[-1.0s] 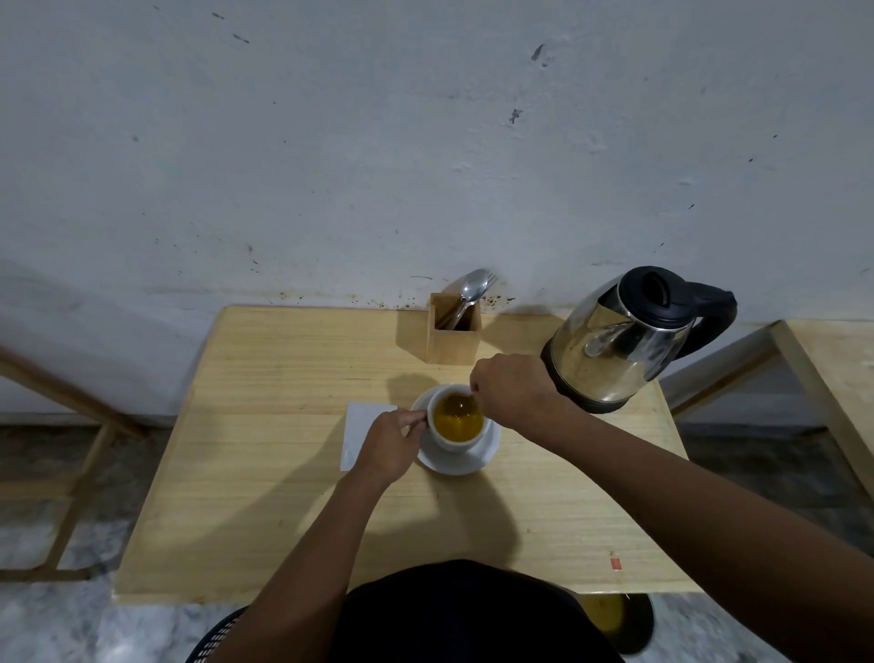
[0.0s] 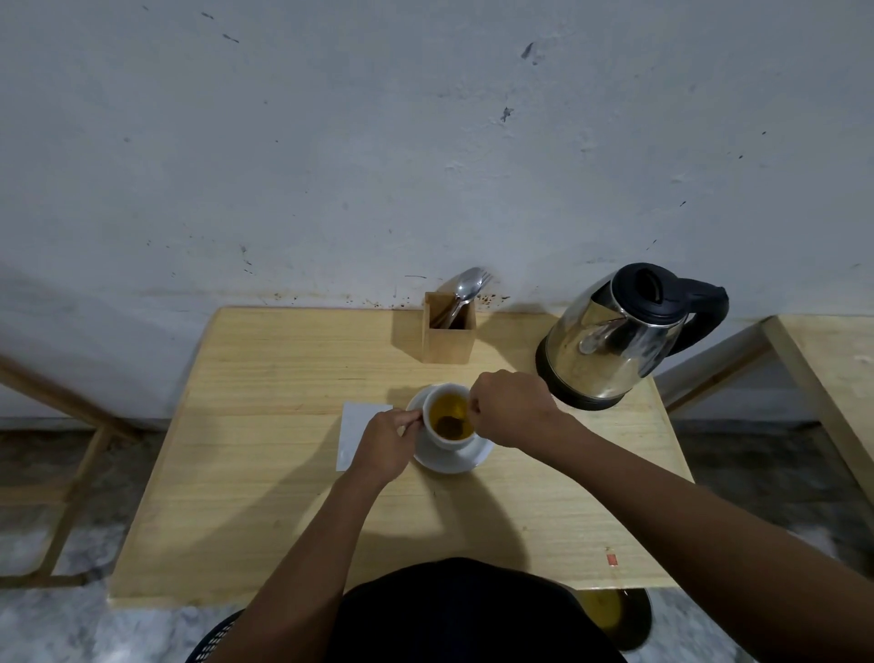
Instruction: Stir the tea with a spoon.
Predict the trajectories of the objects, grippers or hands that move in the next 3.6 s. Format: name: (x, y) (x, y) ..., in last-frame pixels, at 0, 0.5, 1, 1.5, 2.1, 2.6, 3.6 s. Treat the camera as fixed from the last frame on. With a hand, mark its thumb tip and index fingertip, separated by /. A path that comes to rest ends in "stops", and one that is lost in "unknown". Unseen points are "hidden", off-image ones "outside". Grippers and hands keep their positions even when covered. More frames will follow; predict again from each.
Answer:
metal teaspoon: (462, 424) (487, 410) (490, 414) (493, 413) (492, 412) (495, 415) (512, 423)
right hand: (475, 403)/(484, 400) (511, 427)/(504, 416) (516, 446)/(513, 428) (519, 446)/(514, 430) (517, 443)/(507, 434) (528, 444)/(514, 447) (522, 451)/(521, 457)

